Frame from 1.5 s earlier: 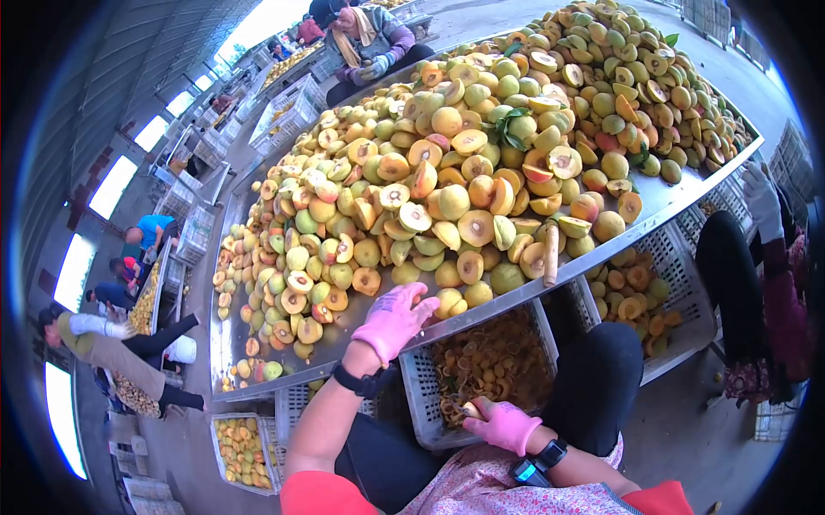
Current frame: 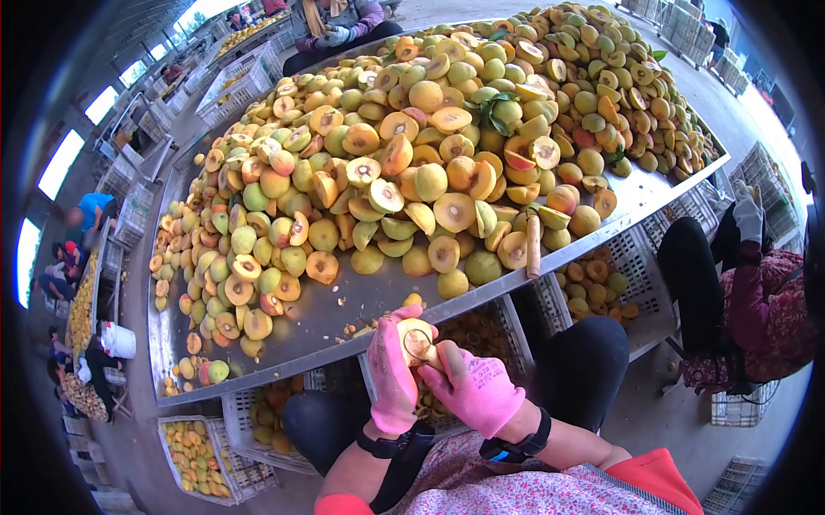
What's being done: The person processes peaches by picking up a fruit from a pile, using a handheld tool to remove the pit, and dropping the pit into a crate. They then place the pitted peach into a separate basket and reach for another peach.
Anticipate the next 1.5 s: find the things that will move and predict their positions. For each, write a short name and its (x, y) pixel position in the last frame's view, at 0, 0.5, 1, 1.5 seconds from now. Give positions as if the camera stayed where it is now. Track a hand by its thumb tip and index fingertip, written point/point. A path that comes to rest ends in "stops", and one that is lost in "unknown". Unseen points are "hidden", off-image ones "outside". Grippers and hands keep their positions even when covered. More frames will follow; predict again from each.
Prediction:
yellow peach half: (415, 340) (413, 345) (404, 347) (409, 360)
metal pitting tool with pale handle: (431, 355) (427, 363) (417, 367) (414, 384)
left hand: (377, 319)/(419, 314) (372, 319)/(416, 323) (356, 320)/(405, 323) (371, 321)/(417, 349)
right hand: (425, 373)/(443, 365) (422, 383)/(441, 374) (413, 384)/(428, 376) (411, 396)/(417, 407)

